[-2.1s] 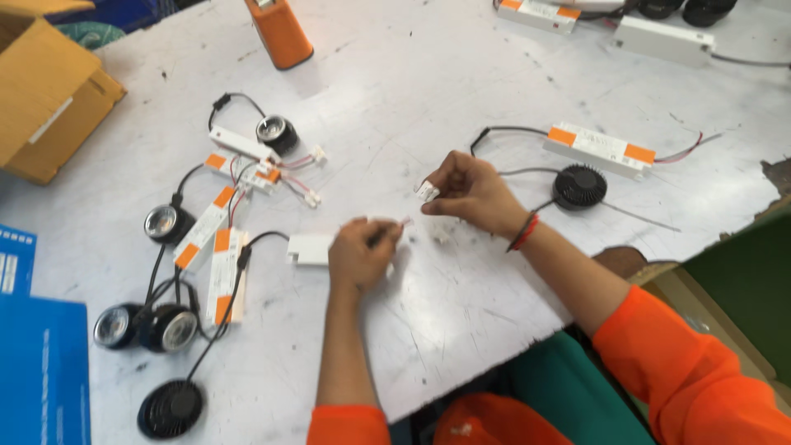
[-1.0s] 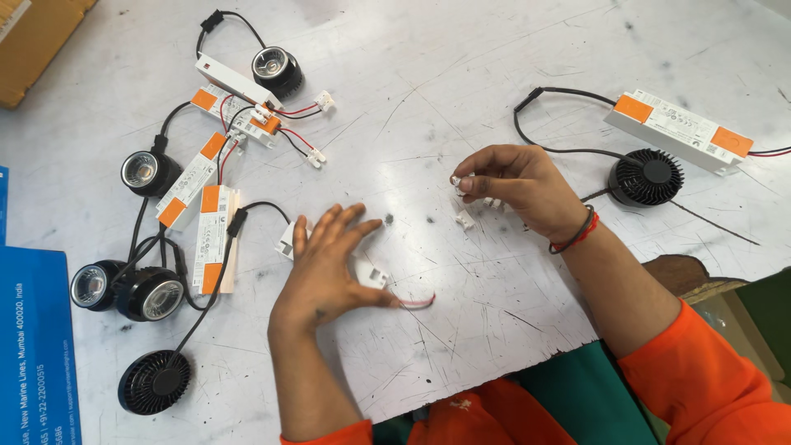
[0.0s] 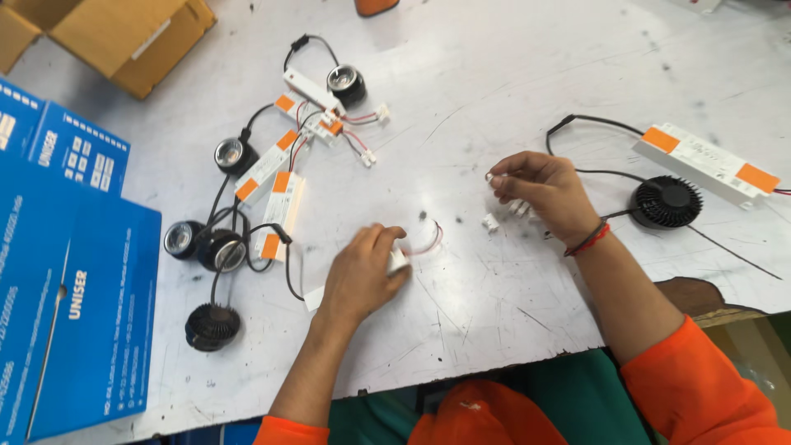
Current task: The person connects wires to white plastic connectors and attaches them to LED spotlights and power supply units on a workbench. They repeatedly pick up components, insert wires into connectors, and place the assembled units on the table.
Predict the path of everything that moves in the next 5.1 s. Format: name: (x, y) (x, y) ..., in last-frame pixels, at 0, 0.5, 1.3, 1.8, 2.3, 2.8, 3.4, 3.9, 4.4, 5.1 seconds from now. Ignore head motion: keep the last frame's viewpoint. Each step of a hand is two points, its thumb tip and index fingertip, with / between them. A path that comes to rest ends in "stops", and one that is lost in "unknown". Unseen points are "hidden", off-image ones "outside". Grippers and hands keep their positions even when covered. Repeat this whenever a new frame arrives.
white and orange LED driver: (356, 281) (354, 242) (361, 248) (340, 257) (356, 259) (351, 265) (347, 277) (357, 274) (353, 272) (348, 266)
white plastic wire connector: (492, 180) (492, 178) (484, 192) (488, 276) (456, 238) (465, 226) (457, 235) (461, 234) (461, 237) (458, 227)
left hand: (402, 269)/(398, 238) (432, 216)/(423, 204) (433, 274)/(446, 274) (420, 328)/(432, 292) (447, 232)/(450, 226) (433, 226)/(440, 223) (437, 232)/(439, 232) (447, 231)/(442, 229) (449, 235)/(444, 234) (439, 249)/(440, 242)
right hand: (500, 182)/(494, 174) (500, 178)/(491, 170) (494, 189)/(484, 183) (498, 269)/(486, 262) (469, 236)/(457, 234) (477, 219)/(467, 214) (469, 227)/(457, 223) (470, 225)/(475, 211) (468, 226)/(486, 216) (466, 220)/(459, 216)

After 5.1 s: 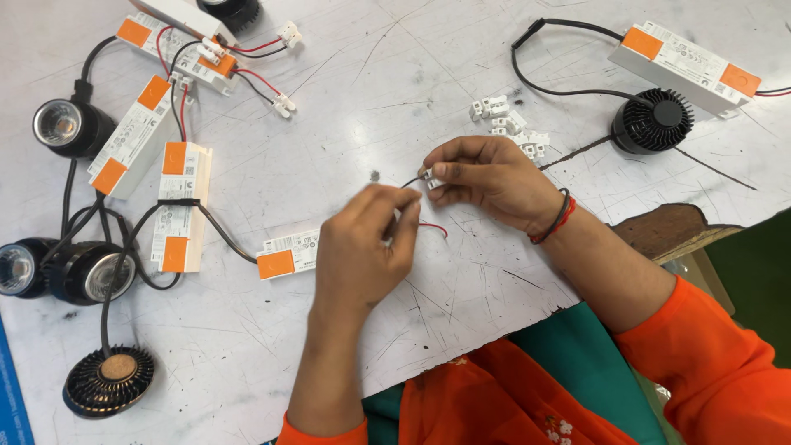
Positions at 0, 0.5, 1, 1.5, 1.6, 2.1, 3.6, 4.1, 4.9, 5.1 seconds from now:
white and orange LED driver: (307, 251) (322, 233) (317, 235) (312, 230) (311, 231) (311, 229) (308, 229) (302, 226) (291, 231) (289, 230)
white plastic wire connector: (431, 178) (440, 167) (441, 168) (440, 168) (440, 168) (440, 173) (438, 182) (432, 179) (426, 195) (425, 194)
left hand: (417, 209)/(415, 201) (448, 218)/(447, 213) (433, 200)/(437, 191) (423, 193)/(427, 180) (425, 194)/(427, 185) (420, 186)/(416, 183) (423, 195)/(422, 195) (415, 191)/(404, 178) (402, 190)/(393, 204) (401, 188)/(391, 202)
right hand: (441, 167)/(430, 164) (449, 163)/(434, 156) (453, 165)/(435, 155) (452, 169)/(436, 155) (451, 170)/(436, 157) (452, 173)/(439, 158) (443, 182)/(433, 170) (444, 170)/(427, 164) (432, 189)/(416, 184) (432, 186)/(417, 181)

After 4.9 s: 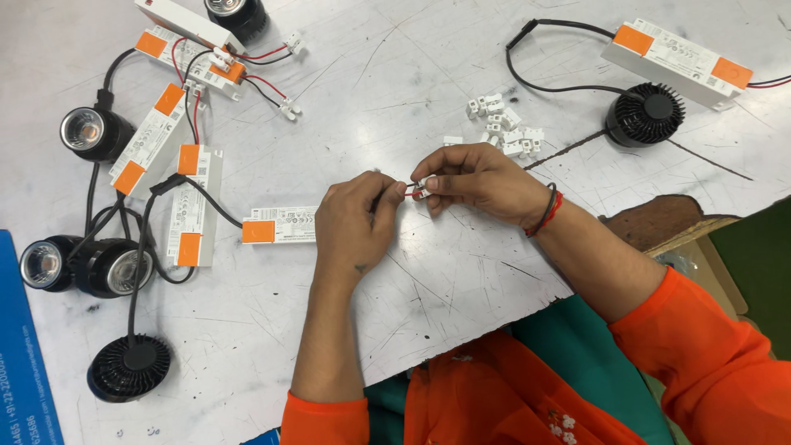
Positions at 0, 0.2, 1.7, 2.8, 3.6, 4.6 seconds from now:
white and orange LED driver: (297, 225) (294, 224) (179, 148) stops
white plastic wire connector: (424, 188) (422, 187) (286, 96) stops
white and orange LED driver: hidden hidden outside outside outside (611, 396)
black LED spotlight: hidden hidden hidden (689, 61) outside (343, 366)
left hand: (401, 184)/(394, 198) (400, 182)/(391, 196) (274, 165)/(205, 152) (421, 268)/(396, 247) outside/(571, 341) (390, 379)/(336, 330)
right hand: (430, 183)/(416, 179) (430, 180)/(416, 176) (425, 169)/(418, 173) (770, 149)/(762, 128) outside outside/(615, 398)

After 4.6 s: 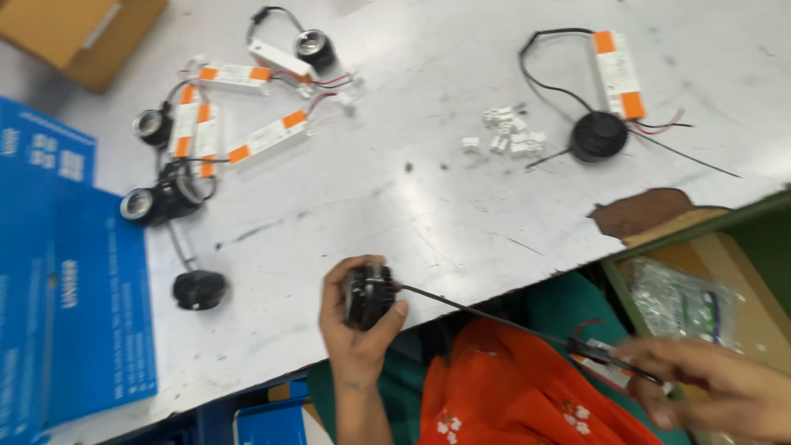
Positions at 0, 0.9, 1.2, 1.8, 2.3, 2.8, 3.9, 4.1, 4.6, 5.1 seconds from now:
white and orange LED driver: (608, 365) (586, 407) (586, 405) (460, 228) (436, 221) (442, 230) (359, 199) (358, 198) (363, 196) (367, 195)
black LED spotlight: (368, 295) (355, 254) (358, 255) (241, 230) stops
white plastic wire connector: (471, 145) (471, 145) (471, 145) (471, 145) (471, 145) (471, 145) (471, 145) (471, 135) (478, 149) (473, 166)
left hand: (403, 303)/(365, 260) (329, 229)/(326, 235) (376, 255)/(352, 234) (371, 200)/(361, 170) (428, 181)/(410, 167) (455, 237)/(433, 214) (445, 196)/(449, 192) (443, 175)/(449, 168) (438, 163)/(450, 143) (453, 158)/(452, 157)
right hand: (654, 420)/(611, 365) (558, 349)/(551, 362) (582, 358)/(533, 381) (470, 251)/(452, 199) (563, 209)/(566, 188) (556, 203)/(559, 193) (458, 145)/(460, 132) (473, 145)/(476, 127) (486, 152)/(473, 143) (484, 157)/(468, 156)

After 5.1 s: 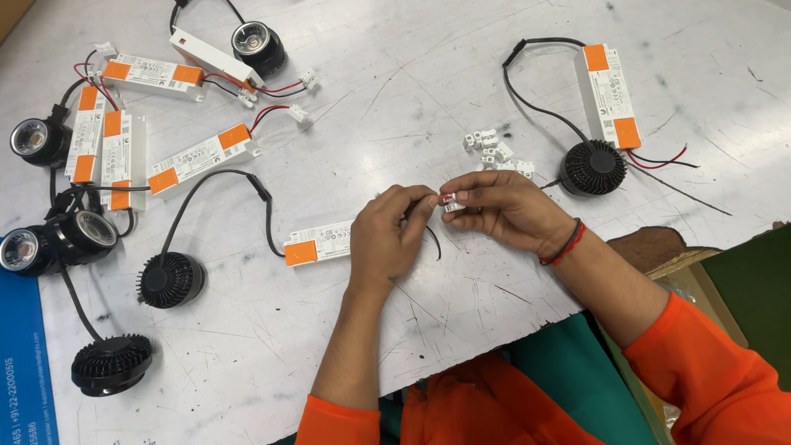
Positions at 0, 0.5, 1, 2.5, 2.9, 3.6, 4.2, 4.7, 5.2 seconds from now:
left hand: (432, 199)/(431, 196) (437, 197)/(431, 198) (444, 200)/(434, 203) (439, 208)/(433, 202) (430, 204)/(425, 197) (435, 210)/(431, 208) (430, 215)/(428, 215) (426, 210)/(421, 212) (422, 203)/(420, 197)
right hand: (465, 193)/(448, 190) (471, 194)/(466, 184) (470, 191)/(479, 177) (465, 188)/(452, 179) (464, 194)/(449, 181) (464, 195)/(450, 185) (452, 207)/(439, 195) stops

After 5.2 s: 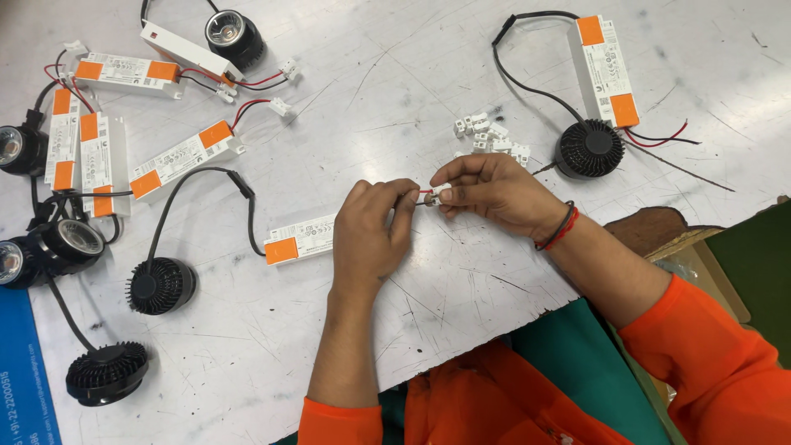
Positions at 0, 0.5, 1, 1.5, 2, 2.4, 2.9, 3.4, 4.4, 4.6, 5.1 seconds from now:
white and orange LED driver: (311, 237) (279, 246) (261, 237) (198, 196) (173, 202) stops
white plastic wire connector: (439, 194) (388, 200) (372, 196) (372, 196) hidden hidden hidden hidden hidden hidden hidden
white and orange LED driver: (606, 72) (606, 72) (606, 72) (606, 72) (606, 72) (606, 72) (623, 87) (634, 95) (512, 268) (466, 277) (458, 279)
black LED spotlight: (588, 150) (588, 150) (588, 150) (588, 150) (588, 150) (583, 154) (603, 278) (523, 408) (212, 302) (181, 289) (206, 307)
left hand: (414, 193)/(412, 187) (369, 186)/(365, 176) (319, 252)/(268, 233) (221, 193)/(152, 186) (340, 275)/(319, 252) (407, 317)/(386, 290) (511, 362)/(471, 300) (547, 413)/(528, 372) (235, 276)/(217, 262) (190, 297)/(142, 285) (326, 307)/(337, 286)
right hand: (449, 193)/(436, 182) (443, 198)/(426, 178) (448, 191)/(434, 186) (442, 186)/(429, 183) (455, 201)/(464, 197) (549, 170)/(573, 140) (561, 282)/(610, 263) (554, 349)/(547, 320) (461, 365)/(445, 319) (397, 394)/(386, 323) (451, 351)/(436, 321)

